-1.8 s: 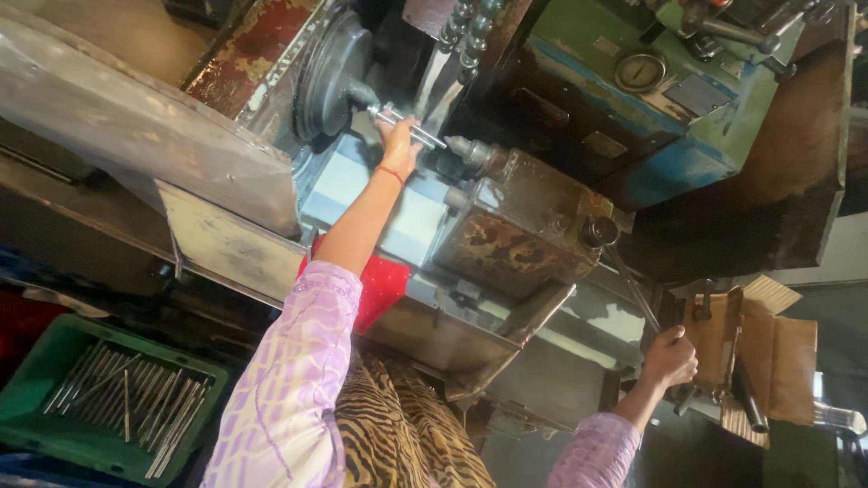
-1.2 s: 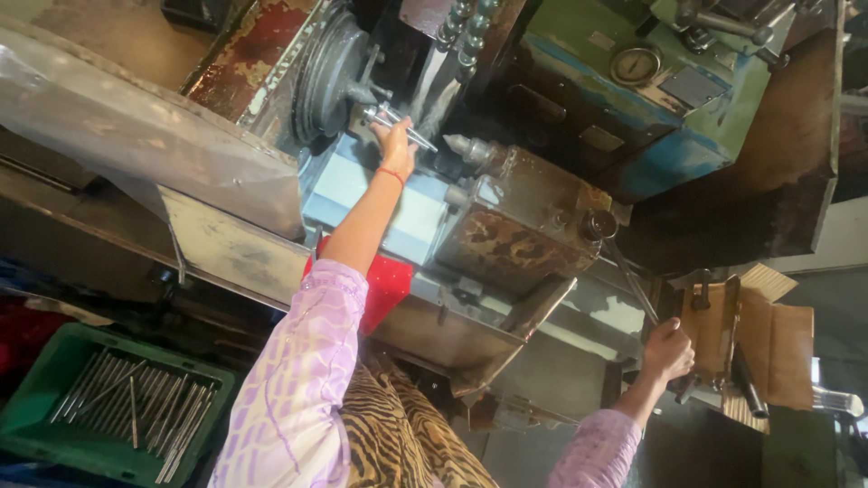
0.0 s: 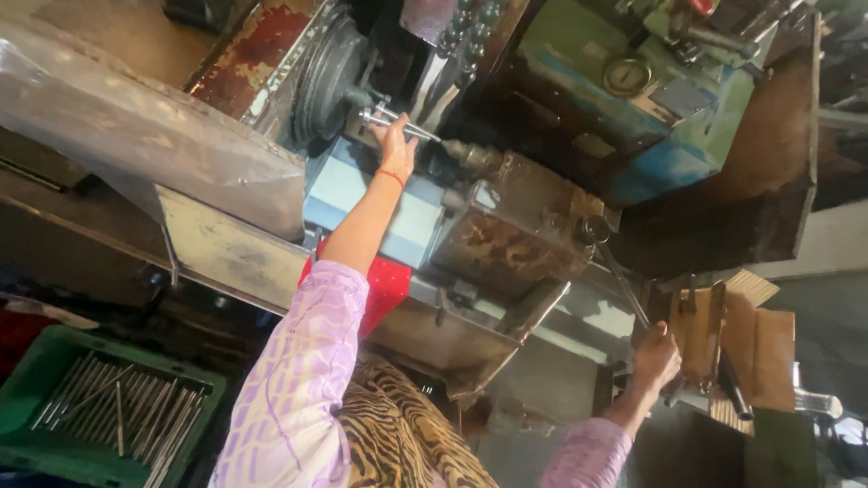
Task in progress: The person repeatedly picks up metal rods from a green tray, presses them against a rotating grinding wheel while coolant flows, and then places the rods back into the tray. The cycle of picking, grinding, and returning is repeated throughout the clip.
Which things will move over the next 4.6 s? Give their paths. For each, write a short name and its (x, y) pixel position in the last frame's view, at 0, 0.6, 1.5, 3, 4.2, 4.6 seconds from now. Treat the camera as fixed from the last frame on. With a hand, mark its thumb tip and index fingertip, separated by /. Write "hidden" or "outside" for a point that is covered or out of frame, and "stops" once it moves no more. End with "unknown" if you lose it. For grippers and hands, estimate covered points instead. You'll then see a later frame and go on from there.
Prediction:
long metal lever: (625, 285) (632, 326) hidden hidden hidden hidden
steel rod: (395, 127) (382, 158) (87, 398) (65, 397) hidden hidden
ring-shaped metal drive clamp: (369, 117) (380, 147) (86, 393) (272, 430) (259, 431) (257, 437)
small metal key wrench: hidden hidden (146, 386) (295, 442) (283, 443) (281, 449)
left hand: (406, 110)/(377, 100) (405, 160)/(404, 172) (118, 371)/(117, 401) (92, 397)/(95, 386) (179, 403)/(181, 394) (192, 420)/(200, 394)
right hand: (663, 317)/(660, 327) (523, 433)/(509, 422) (160, 378)/(160, 395) (292, 448)/(299, 438) (281, 451)/(287, 438) (277, 455)/(283, 441)

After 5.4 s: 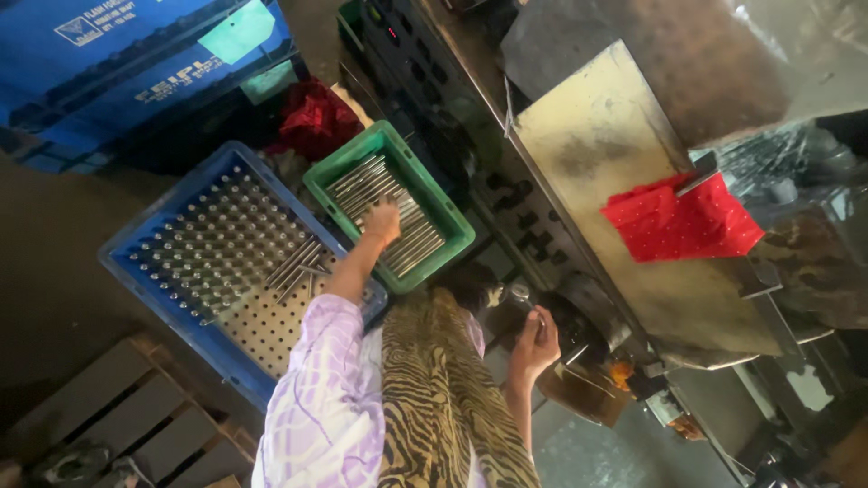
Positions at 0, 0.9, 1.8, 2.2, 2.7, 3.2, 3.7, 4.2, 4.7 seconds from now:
steel rod: hidden hidden hidden hidden (326, 278) (341, 271) (491, 285) (510, 333) (530, 317)
ring-shaped metal drive clamp: (518, 291) (507, 292) (516, 302) (509, 288) (486, 296) (487, 291) (510, 279) (519, 327) (578, 301)
small metal key wrench: (534, 313) (524, 309) (533, 318) (527, 304) (505, 313) (506, 309) (530, 299) (536, 329) (587, 326)
left hand: (398, 219)/(392, 198) (408, 236)/(392, 190) (376, 167)/(375, 172) (369, 220)/(375, 220) (357, 295)/(361, 281) (330, 274)/(332, 273) (490, 288)/(500, 264) (518, 343)/(534, 324) (600, 322)/(590, 313)
right hand: (533, 314)/(536, 309) (522, 313)/(526, 306) (531, 321)/(536, 315) (524, 307)/(527, 300) (502, 314)/(503, 306) (504, 313)/(506, 305) (536, 313)/(533, 298) (549, 318)/(536, 347) (591, 333)/(590, 328)

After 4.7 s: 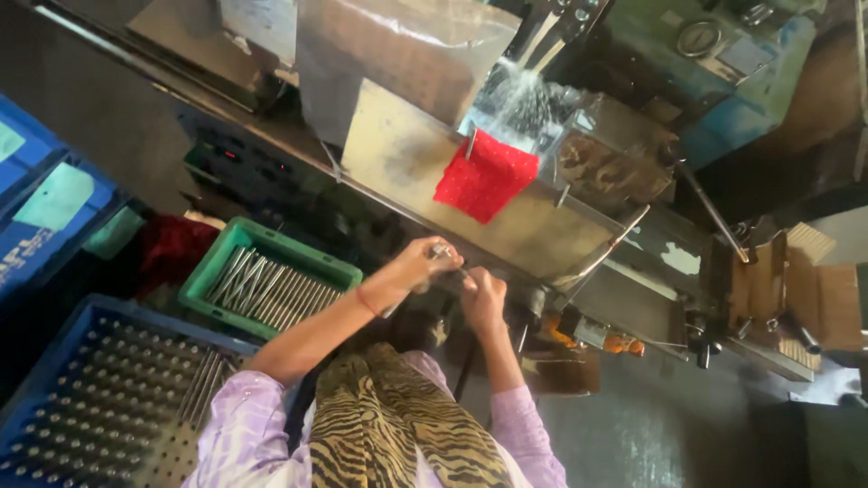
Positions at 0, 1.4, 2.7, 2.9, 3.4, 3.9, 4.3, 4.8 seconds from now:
long metal lever: (713, 213) (709, 198) (716, 195) (717, 208) stops
steel rod: hidden (521, 74) (505, 76) (518, 65) (498, 111) (360, 219) (364, 244) (364, 266)
steel rod: (410, 286) (519, 102) (526, 74) (527, 74) (527, 74) (527, 74) hidden hidden
ring-shaped metal drive clamp: (437, 252) (512, 75) (501, 61) (501, 55) (501, 55) hidden hidden hidden
ring-shaped metal drive clamp: hidden (497, 60) (486, 66) (489, 75) (496, 109) (354, 211) (342, 246) (325, 268)
metal snap gauge: hidden hidden hidden hidden hidden (559, 183) (388, 245) (370, 270)
left hand: (462, 259)/(454, 259) (529, 68)/(518, 61) (521, 62)/(501, 58) (530, 30)/(518, 33) (515, 119)/(508, 128) (343, 196)/(352, 192) (334, 217)/(335, 211) (312, 236)/(314, 232)
right hand: (466, 276)/(471, 276) (736, 224)/(729, 247) (743, 233)/(744, 245) (720, 301)/(704, 301) (610, 325)/(601, 329) (552, 170)/(564, 177) (383, 247)/(387, 248) (365, 272)/(369, 268)

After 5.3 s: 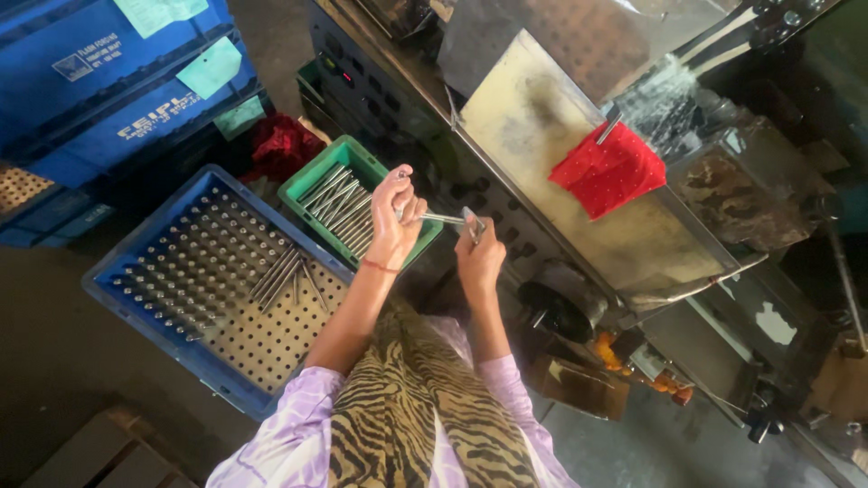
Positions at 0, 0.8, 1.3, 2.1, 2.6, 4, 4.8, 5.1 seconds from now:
steel rod: (438, 218) (461, 220) (423, 189) (401, 217) (394, 190) hidden hidden hidden
steel rod: (315, 287) (315, 287) (315, 287) (315, 287) (315, 287) (424, 240) (436, 264) (474, 253)
ring-shaped metal drive clamp: (403, 213) (438, 210) (424, 185) (402, 214) (393, 187) (438, 224) (463, 231) (484, 241)
small metal key wrench: hidden hidden hidden (437, 210) (432, 202) (461, 234) (490, 251) (506, 266)
metal snap gauge: (472, 225) (485, 235) (699, 212) hidden hidden hidden hidden hidden
left hand: (405, 181)/(407, 173) (433, 183)/(436, 174) (444, 188)/(426, 185) (422, 202)/(408, 216) (416, 184)/(416, 193) (433, 239)/(435, 217) (479, 239)/(476, 238) (501, 256)/(495, 243)
right hand: (468, 220)/(469, 226) (494, 233)/(489, 233) (700, 202)/(705, 212) (448, 202)/(437, 217) (421, 194)/(421, 189) (469, 240)/(465, 233) (496, 253)/(496, 256) (504, 267)/(510, 269)

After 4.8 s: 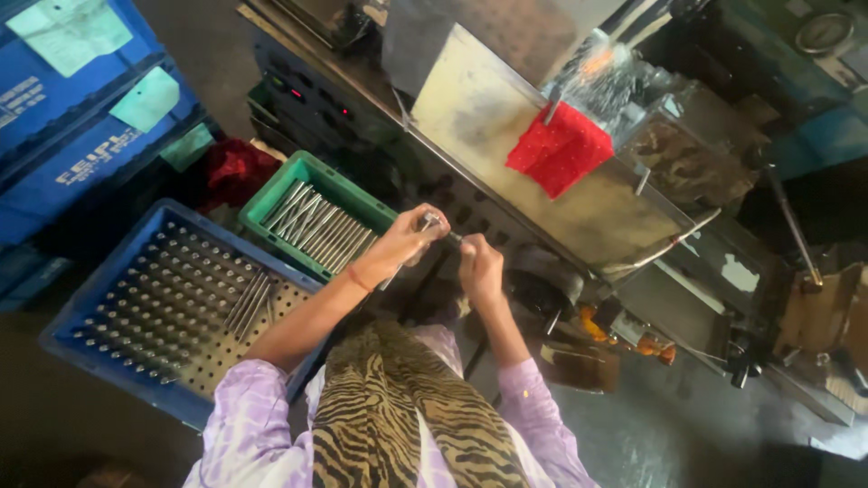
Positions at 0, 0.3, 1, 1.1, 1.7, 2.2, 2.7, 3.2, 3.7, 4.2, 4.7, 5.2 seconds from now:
long metal lever: (793, 226) (793, 226) (793, 226) (793, 226) (793, 226) (783, 222) (775, 217) (779, 215) (781, 214) stops
steel rod: hidden hidden hidden hidden hidden (628, 44) (628, 44) (623, 35) (623, 47) (619, 45) (620, 44) (611, 38)
steel rod: (404, 258) (439, 240) (471, 243) (480, 243) (593, 163) (616, 79) (607, 79) (608, 75) (623, 64) (626, 49) (623, 49) (614, 39)
ring-shaped metal drive clamp: (429, 222) (450, 229) (490, 217) (499, 213) (612, 147) hidden hidden hidden (611, 40) (598, 36) (600, 31) (582, 20)
small metal key wrench: (458, 239) (477, 251) (514, 253) (523, 250) (645, 201) hidden hidden hidden hidden hidden hidden hidden
left hand: (445, 228)/(442, 228) (468, 241)/(461, 229) (505, 227)/(502, 224) (516, 225)/(511, 222) (617, 161)/(614, 166) (618, 50)/(605, 52) (606, 48)/(594, 48) (604, 44)/(592, 40) (629, 36)/(621, 36) (616, 43)/(598, 35) (617, 44)/(598, 29) (607, 36)/(584, 24)
right hand: (464, 240)/(466, 243) (474, 252)/(481, 253) (512, 272)/(514, 270) (523, 266)/(523, 265) (631, 197)/(621, 202) (813, 234)/(813, 246) (819, 243)/(803, 265) stops

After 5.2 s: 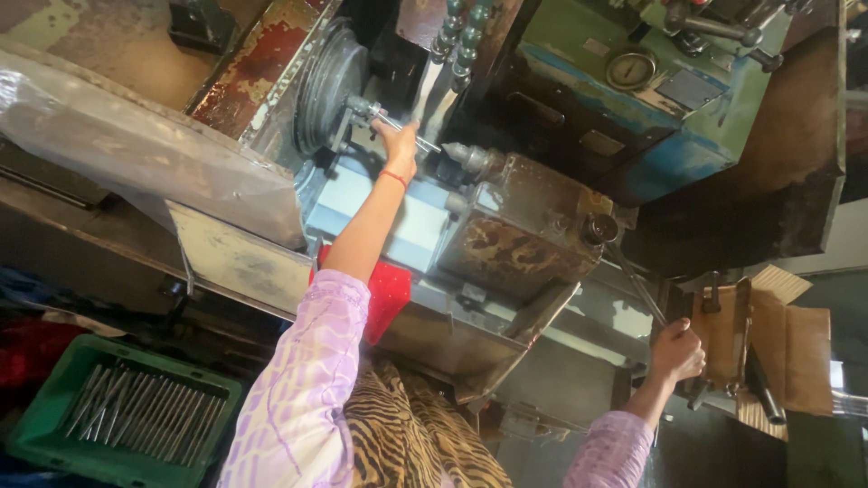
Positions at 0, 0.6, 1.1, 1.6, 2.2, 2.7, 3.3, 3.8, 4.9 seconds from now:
long metal lever: (640, 287) (640, 286) (640, 286) (640, 296) (641, 302) (647, 314) (647, 314) (647, 314) hidden
steel rod: (400, 138) (405, 150) (393, 135) (392, 136) (390, 138) (392, 150) (286, 293) (125, 413) (122, 482)
steel rod: (410, 133) (418, 149) (410, 130) (413, 131) (413, 132) (407, 133) (407, 133) (407, 133) hidden
ring-shaped metal drive clamp: (378, 125) (382, 136) (367, 129) (363, 131) (362, 131) (363, 141) (312, 266) (165, 378) (125, 418)
ring-shaped metal drive clamp: (376, 111) (393, 130) (384, 118) (383, 116) (384, 119) (377, 117) (377, 117) hidden hidden
small metal key wrench: hidden hidden hidden hidden hidden hidden hidden (220, 376) (176, 410)
left hand: (412, 119)/(387, 108) (415, 125)/(401, 118) (397, 117)/(379, 107) (393, 112)/(376, 109) (390, 112)/(368, 114) (395, 104)/(378, 107) (338, 278)/(336, 269) (197, 363)/(190, 384) (179, 427)/(172, 416)
right hand: (688, 313)/(678, 328) (688, 311)/(677, 328) (690, 311)/(680, 328) (683, 326)/(673, 342) (657, 346)/(668, 341) (654, 378)/(668, 381) (512, 430)/(502, 429) (227, 373)/(226, 382) (170, 417)/(180, 402)

